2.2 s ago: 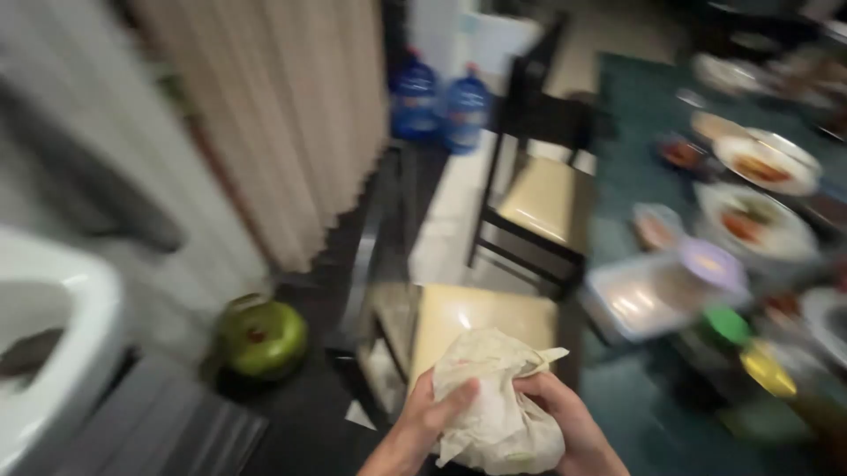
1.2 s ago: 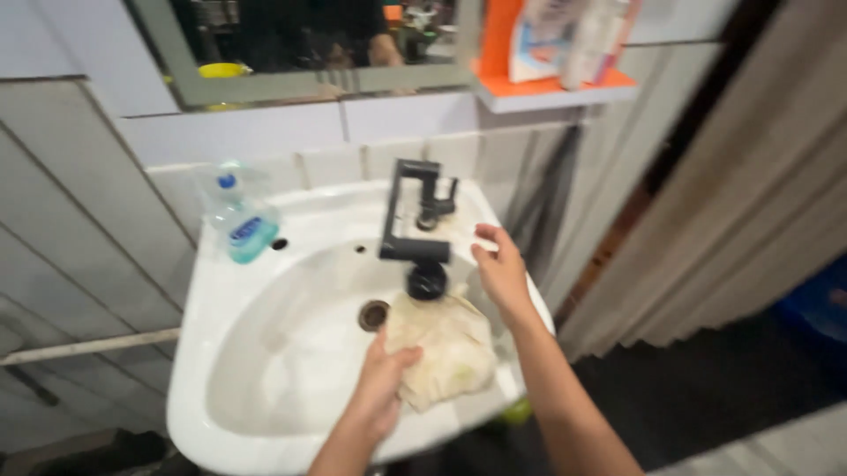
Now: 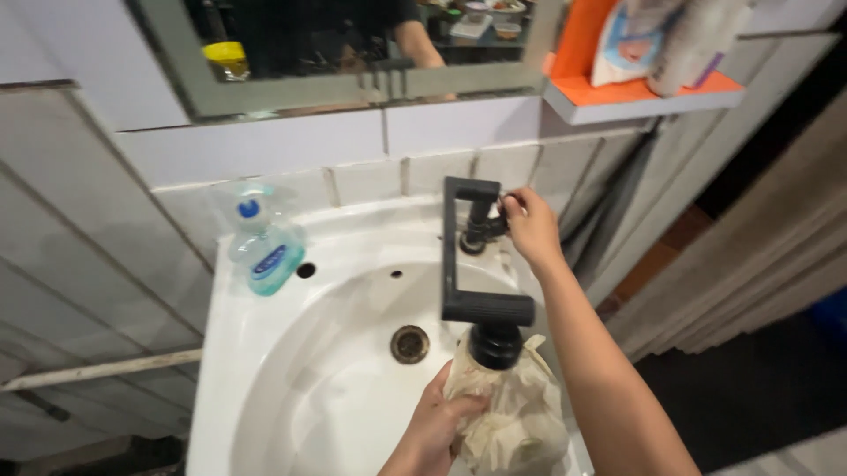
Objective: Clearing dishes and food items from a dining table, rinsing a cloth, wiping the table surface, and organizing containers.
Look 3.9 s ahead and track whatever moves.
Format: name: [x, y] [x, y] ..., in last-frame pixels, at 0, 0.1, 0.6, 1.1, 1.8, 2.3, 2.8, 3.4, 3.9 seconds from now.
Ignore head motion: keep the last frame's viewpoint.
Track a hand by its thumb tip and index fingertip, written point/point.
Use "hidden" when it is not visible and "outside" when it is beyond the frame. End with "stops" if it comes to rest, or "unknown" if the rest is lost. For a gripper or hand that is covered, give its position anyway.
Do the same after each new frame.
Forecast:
crumpled off-white cloth: [510, 413] [524, 417] outside hidden outside hidden outside hidden hidden
left hand: [488, 401]/[486, 362] [503, 409]/[499, 366] outside outside outside outside outside outside unknown
right hand: [509, 201]/[506, 200] [516, 204]/[520, 195] outside unknown

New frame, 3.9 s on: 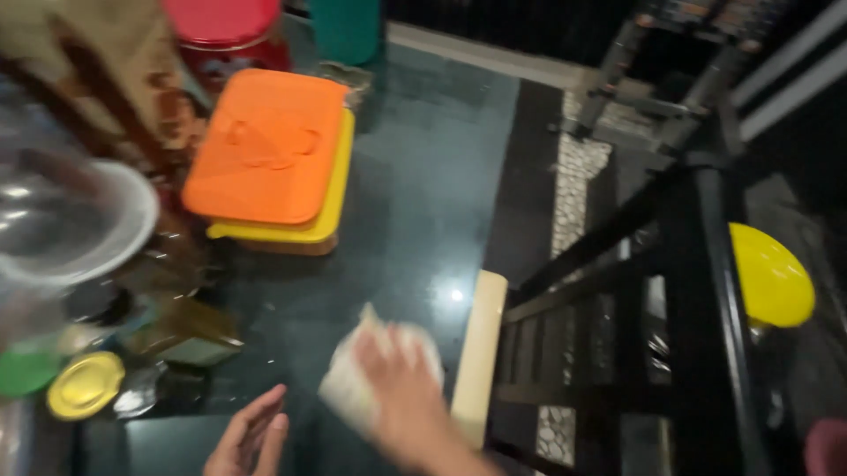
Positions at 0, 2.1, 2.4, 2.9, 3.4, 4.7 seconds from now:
crumpled off-white cloth: [371, 373] [398, 175] [371, 274] [236, 466] outside outside
teal lidded canister: [347, 26] [347, 26] [347, 26] [347, 26] [347, 26] [391, 6]
left hand: [284, 418]/[282, 392] [339, 379]/[360, 371] [289, 454]/[290, 419] outside [336, 296]/[326, 271] outside
right hand: [365, 398]/[358, 340] [379, 190]/[371, 162] [352, 304]/[340, 266] outside [351, 216]/[347, 209] outside

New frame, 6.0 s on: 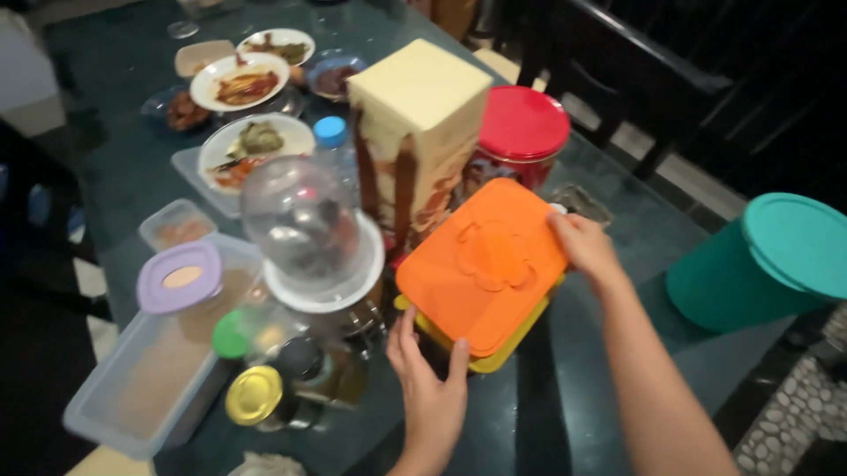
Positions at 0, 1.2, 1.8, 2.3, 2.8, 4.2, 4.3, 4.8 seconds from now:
crumpled off-white cloth: [267, 467] [267, 467] outside [445, 388] [578, 303] [632, 212] [618, 207] [586, 214]
stacked orange- and yellow-lidded containers: [484, 271] [646, 401] [674, 378] stops
square glass ashtray with tissue: [580, 208] [580, 208] [580, 208] [580, 208] [580, 208] [597, 236] [606, 244] [634, 240]
left hand: [460, 339]/[412, 307] [487, 470]/[474, 430] outside outside/[272, 475] [476, 383]/[480, 358] [588, 267]/[555, 242] [600, 275]/[565, 248] [565, 286]/[562, 270]
right hand: [553, 219]/[549, 238] [660, 343]/[663, 311] outside [412, 391]/[433, 355] [540, 284]/[590, 279] [615, 191]/[617, 202] [604, 191]/[607, 201] [566, 234]/[558, 204]

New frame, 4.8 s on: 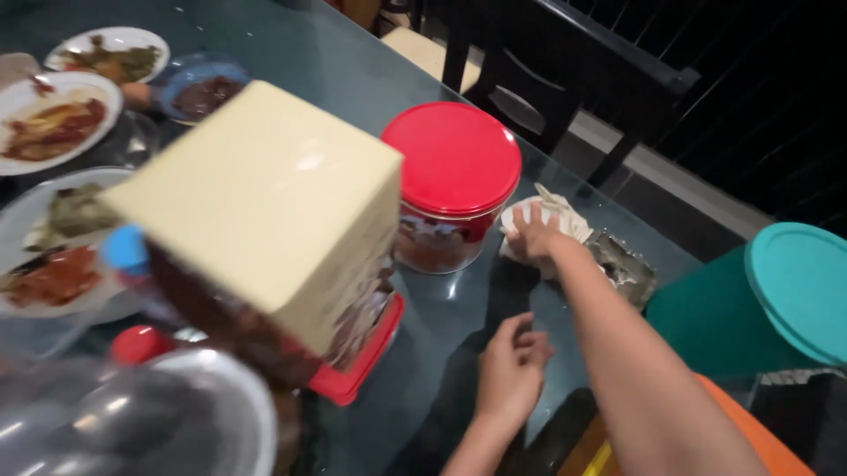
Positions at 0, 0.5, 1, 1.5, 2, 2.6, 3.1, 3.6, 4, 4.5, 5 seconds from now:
crumpled off-white cloth: [545, 225] [503, 321] outside outside outside stops
cutlery holder with clear dome lid: [146, 423] [146, 423] [146, 423] [146, 423] [146, 423] [318, 419] outside outside stops
left hand: [543, 342]/[535, 318] outside outside outside outside/[51, 447] [241, 416]/[264, 378] outside outside outside outside outside
right hand: [526, 252]/[512, 215] [458, 334]/[463, 298] outside outside outside outside outside outside [317, 421]/[279, 399] [257, 464]/[230, 435] outside

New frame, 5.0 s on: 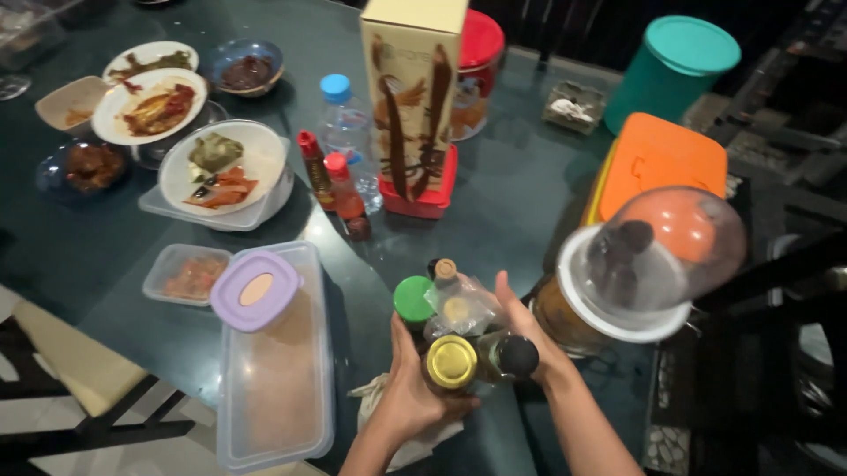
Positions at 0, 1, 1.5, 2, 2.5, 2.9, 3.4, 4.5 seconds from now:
crumpled off-white cloth: [397, 423] [397, 423] [397, 423] [486, 446] [476, 402] [481, 325] [471, 350] [557, 170]
bunch of condiment jars and bottles: [459, 331] [607, 434] [594, 421] stops
left hand: [481, 402]/[386, 303] outside/[532, 382] [485, 401]/[481, 361] [447, 380]/[450, 347] [422, 357]/[423, 322] [402, 350]/[402, 318] [400, 338]/[404, 308] [446, 333]/[447, 326]
right hand: [502, 272]/[444, 277] [724, 407]/[619, 374] outside/[639, 416] [451, 466]/[480, 424] [425, 423]/[438, 376] [437, 326]/[449, 292] [426, 360]/[443, 326] [500, 167]/[508, 143]

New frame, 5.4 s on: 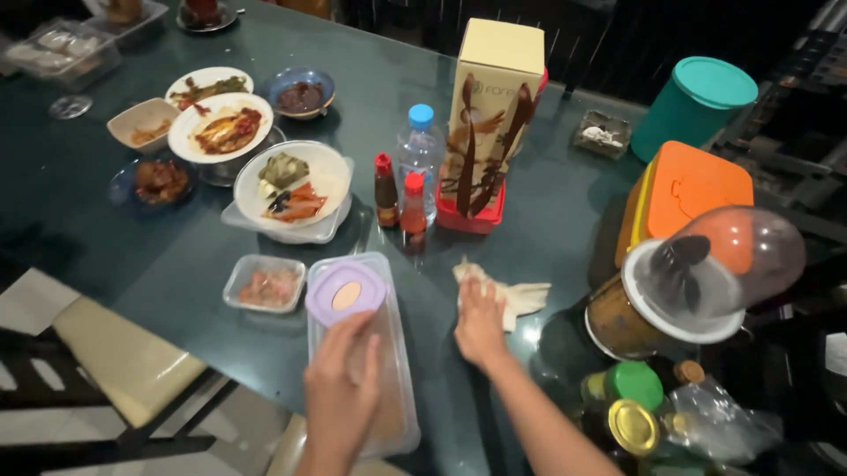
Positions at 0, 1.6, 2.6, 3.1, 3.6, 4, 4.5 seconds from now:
crumpled off-white cloth: [500, 294] outside outside outside outside [789, 64] [736, 11]
left hand: [371, 339]/[373, 315] [538, 367]/[521, 335] outside outside outside/[812, 126] [766, 110]/[736, 102] [720, 63]/[688, 65]
right hand: [467, 318]/[465, 277] outside outside outside outside [809, 48]/[774, 36] outside

